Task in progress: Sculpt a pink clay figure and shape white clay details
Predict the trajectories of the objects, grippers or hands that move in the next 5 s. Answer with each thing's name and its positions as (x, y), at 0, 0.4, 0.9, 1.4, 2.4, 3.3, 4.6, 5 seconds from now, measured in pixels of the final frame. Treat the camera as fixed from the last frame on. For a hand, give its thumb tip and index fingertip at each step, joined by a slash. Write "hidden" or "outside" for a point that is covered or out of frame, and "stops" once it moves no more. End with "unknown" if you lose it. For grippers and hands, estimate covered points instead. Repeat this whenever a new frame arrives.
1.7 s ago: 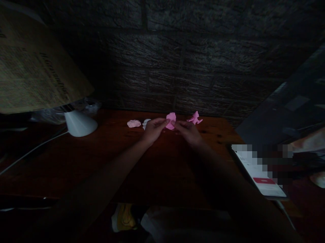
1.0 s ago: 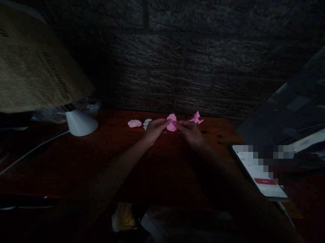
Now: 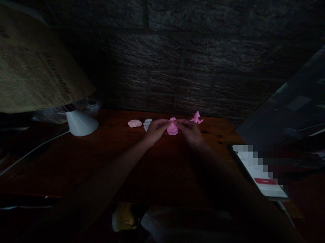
flattened pink clay piece: (173, 126) (173, 128) (174, 129) (172, 131) (172, 129) (173, 126) (174, 121) (177, 119)
left hand: (174, 122)/(173, 125) (175, 124)/(174, 126) (173, 123)/(172, 121) (173, 123)/(171, 123) (174, 125)/(173, 124) (174, 124)/(171, 128) (177, 128)/(177, 133) (174, 123)/(176, 129)
right hand: (173, 121)/(171, 123) (173, 120)/(171, 123) (174, 121)/(172, 122) (173, 122)/(171, 122) (174, 122)/(172, 121) (173, 122)/(170, 122) (173, 120)/(175, 128) (176, 118)/(178, 125)

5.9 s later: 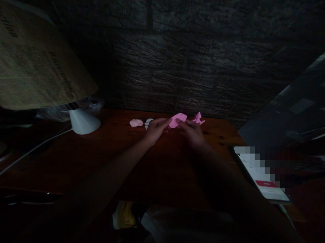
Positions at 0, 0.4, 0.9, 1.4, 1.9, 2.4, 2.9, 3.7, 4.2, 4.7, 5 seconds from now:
flattened pink clay piece: (177, 120) (176, 122) (175, 123) (174, 125) (172, 126) (172, 126) (171, 127) (174, 124) (175, 122) (177, 121) (178, 120)
right hand: (176, 120)/(177, 125) (174, 122)/(176, 128) (172, 123)/(175, 128) (171, 125)/(174, 131) (170, 126)/(172, 131) (169, 127)/(172, 132) (174, 121)/(173, 124) (179, 117)/(174, 120) (180, 117)/(177, 123) unknown

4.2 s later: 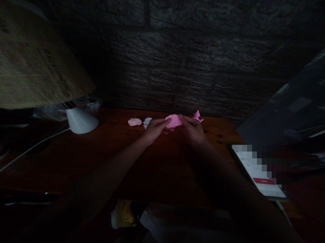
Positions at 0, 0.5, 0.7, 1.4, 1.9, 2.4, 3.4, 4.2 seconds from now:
left hand: (173, 119)/(173, 123) (172, 120)/(173, 124) (173, 121)/(174, 123) (176, 128)/(172, 111) (177, 129)/(175, 115) (176, 128)/(174, 113) (175, 127)/(173, 115) (174, 124)/(172, 113)

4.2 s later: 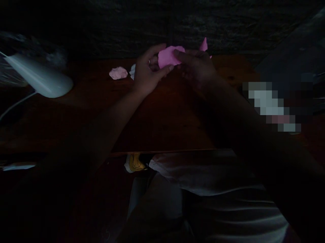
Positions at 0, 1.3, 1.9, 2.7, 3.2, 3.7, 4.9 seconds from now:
flattened pink clay piece: (171, 57) (170, 63) (171, 60) (174, 58) (176, 54) (176, 53) (172, 54)
left hand: (169, 64)/(165, 46) (173, 67)/(172, 71) (176, 70)/(175, 74) (176, 65)/(174, 75) (173, 63)/(174, 74) (173, 62)/(174, 73) (165, 53)/(173, 64)
right hand: (174, 50)/(178, 59) (167, 49)/(165, 55) (172, 36)/(168, 53) (169, 37)/(172, 61) (172, 45)/(175, 57) (175, 40)/(176, 56) (172, 45)/(174, 60)

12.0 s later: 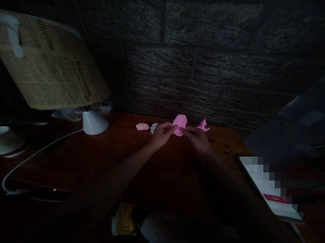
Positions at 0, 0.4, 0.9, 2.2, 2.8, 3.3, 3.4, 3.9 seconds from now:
flattened pink clay piece: (180, 125) (177, 127) (177, 127) (176, 132) (176, 134) (176, 136) stops

